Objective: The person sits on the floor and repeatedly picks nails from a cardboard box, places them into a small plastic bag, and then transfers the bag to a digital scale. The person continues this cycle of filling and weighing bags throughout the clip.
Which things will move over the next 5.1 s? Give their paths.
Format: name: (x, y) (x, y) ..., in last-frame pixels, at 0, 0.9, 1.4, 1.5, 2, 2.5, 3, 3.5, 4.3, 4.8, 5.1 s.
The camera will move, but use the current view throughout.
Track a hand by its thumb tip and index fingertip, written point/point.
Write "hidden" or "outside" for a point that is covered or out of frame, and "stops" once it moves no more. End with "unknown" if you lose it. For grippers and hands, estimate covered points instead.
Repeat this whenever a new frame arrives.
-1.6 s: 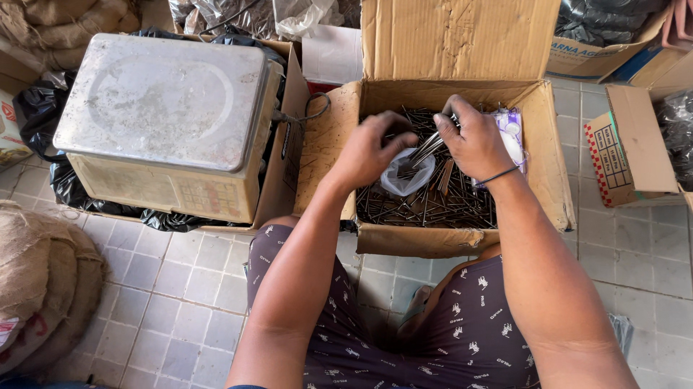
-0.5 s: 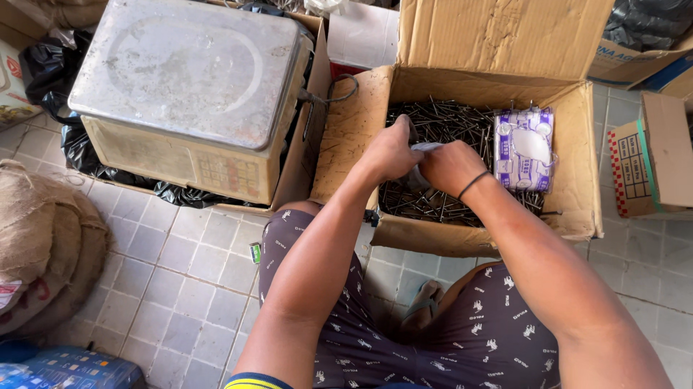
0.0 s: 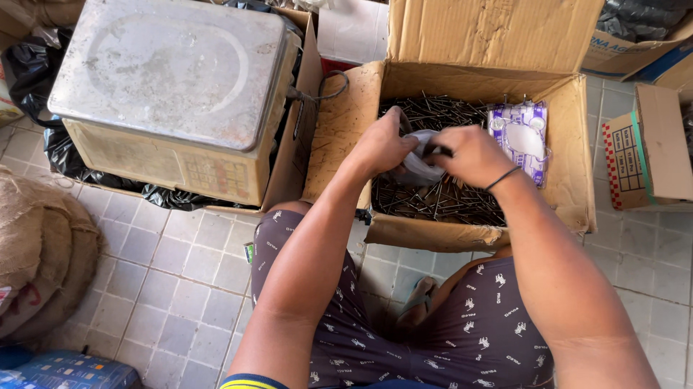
small clear plastic bag: (417, 162) (413, 170) (423, 159) (426, 159) (429, 162) (437, 155) (433, 151) stops
left hand: (412, 140)/(408, 129) (418, 141)/(414, 131) (412, 134)/(412, 124) (415, 136)/(415, 127) (415, 144)/(412, 132) (416, 133)/(405, 128) (415, 99)/(397, 108) (409, 108)/(398, 114) (407, 100)/(401, 105) stops
right hand: (427, 156)/(427, 151) (421, 158)/(416, 158) (444, 147)/(447, 155) (457, 149)/(457, 153) (440, 160)/(440, 156) (464, 123)/(476, 102) (444, 122)/(449, 103) (462, 122)/(461, 123) (466, 124)/(480, 124) (483, 110)/(479, 124) (471, 129)/(478, 126)

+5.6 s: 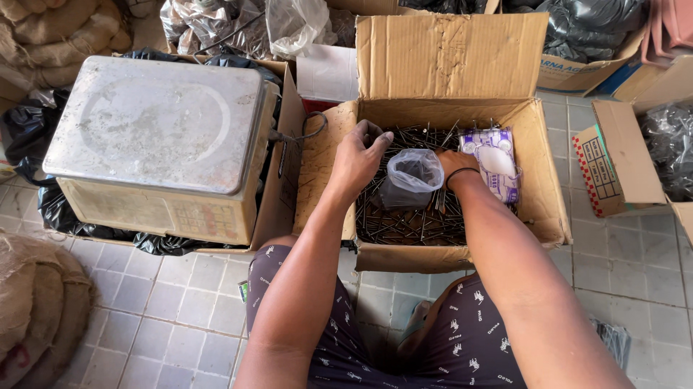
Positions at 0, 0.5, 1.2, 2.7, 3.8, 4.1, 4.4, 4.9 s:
bunch of metal nails: (451, 135) (449, 124) (482, 113) (449, 113) (411, 138) (416, 133) (374, 169) (384, 172)
left hand: (389, 135)/(384, 140) (397, 135)/(391, 138) (406, 119)/(401, 118) (398, 136)/(399, 136) (369, 122)/(368, 115) (369, 116)/(363, 100) (385, 115)/(409, 119) (404, 129)/(411, 124)
right hand: (438, 165)/(439, 159) (438, 141)/(449, 141) (478, 107)/(474, 111) (428, 122)/(433, 96) (420, 120)/(402, 136) (420, 113)/(404, 137) (355, 176)/(368, 182) (366, 181)/(373, 172)

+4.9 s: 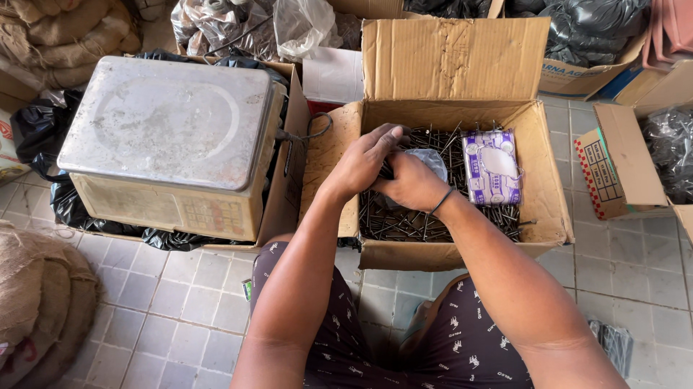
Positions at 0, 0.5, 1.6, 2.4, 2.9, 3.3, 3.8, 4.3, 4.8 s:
small clear plastic bag: (429, 164) (429, 164) (429, 164) (429, 164) (429, 164) (428, 169) (413, 178) (398, 185) (418, 179)
bunch of metal nails: (384, 171) (442, 132) (412, 145) (404, 147) (413, 147) (439, 154) hidden hidden hidden
left hand: (403, 128)/(410, 124) (425, 138)/(419, 131) (420, 143)/(420, 156) (388, 138)/(394, 131) (401, 131)/(408, 127) (416, 161)/(391, 149) (397, 159)/(396, 147) (398, 163)/(398, 152) (409, 163)/(410, 152)
right hand: (367, 180)/(373, 171) (449, 97)/(442, 122) (411, 115)/(399, 135) (410, 122)/(410, 132) (416, 132)/(419, 135) (443, 137)/(448, 134) (413, 175)/(414, 168) (418, 191)/(419, 194) (425, 179)/(430, 157)

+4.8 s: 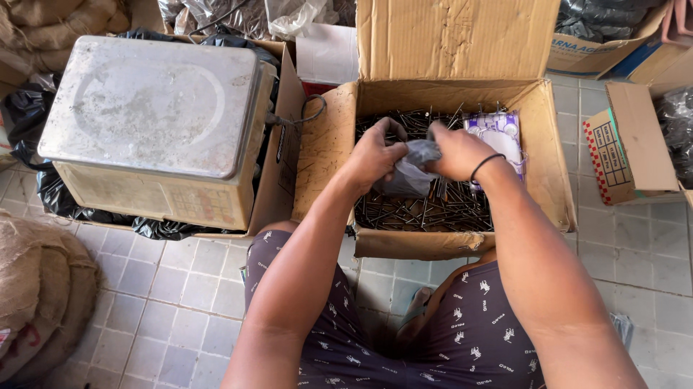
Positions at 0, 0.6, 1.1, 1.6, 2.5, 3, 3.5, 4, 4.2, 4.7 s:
small clear plastic bag: (410, 171) (419, 171) (429, 166) (413, 163) (420, 170) (418, 184) stops
left hand: (407, 149)/(408, 137) (409, 155)/(400, 151) (415, 160)/(417, 154) (391, 147)/(390, 152) (398, 159)/(397, 160) (403, 167)/(403, 165) (403, 164)/(396, 163) (396, 171)/(389, 161) (395, 171)/(387, 160) (404, 161)/(393, 159)
right hand: (424, 166)/(430, 143) (441, 154)/(446, 135) (441, 158)/(438, 150) (421, 140)/(419, 137) (422, 159)/(441, 137) (436, 190)/(433, 177) (431, 141)/(439, 128) (412, 160)/(404, 140) (411, 160)/(407, 139) (427, 133)/(424, 131)

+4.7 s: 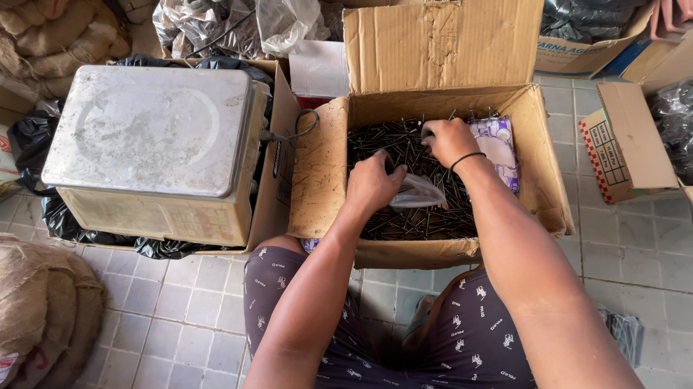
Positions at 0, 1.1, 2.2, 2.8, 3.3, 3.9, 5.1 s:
small clear plastic bag: (417, 192) (388, 200) stops
bunch of metal nails: hidden (416, 134) (382, 128) (387, 125) (386, 131) (367, 123) (354, 131)
left hand: (401, 169)/(391, 167) (407, 136)/(414, 140) (379, 137)/(385, 142) (387, 130)/(396, 143) (399, 140)/(392, 135) (375, 125)/(377, 123) (326, 106)/(347, 105)
right hand: (423, 140)/(421, 138) (411, 109)/(418, 108) (438, 154)/(441, 156) (456, 139)/(456, 146) (438, 126)/(444, 121) (402, 111)/(398, 117) (375, 126)/(370, 133)

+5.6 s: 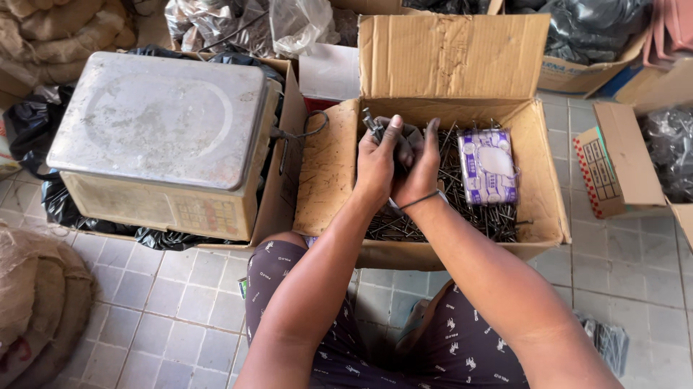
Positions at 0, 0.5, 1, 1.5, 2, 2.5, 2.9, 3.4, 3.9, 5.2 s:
small clear plastic bag: (396, 205) (396, 205) (396, 205) (396, 205) (396, 205) (396, 205) (396, 205) (396, 205) (413, 197) (395, 195)
bunch of metal nails: (377, 131) (371, 126) (398, 149) (387, 159) (422, 145) (415, 142) (416, 146) (416, 142) (422, 182) hidden
left hand: (368, 106)/(375, 126) (389, 112)/(389, 143) (410, 158)/(400, 159) (379, 136)/(391, 141) (413, 151)/(415, 158) (402, 150)/(410, 157) (404, 148)/(405, 154) (403, 147)/(404, 156) (403, 190)/(392, 175) (402, 164)/(403, 157)
right hand: (439, 115)/(395, 126) (405, 113)/(407, 112) (393, 142)/(400, 140) (400, 134)/(402, 142) (428, 117)/(430, 123) (421, 127)/(419, 126) (421, 139)/(421, 133) (422, 137)/(425, 128) (426, 171)/(425, 163) (408, 188)/(407, 179)

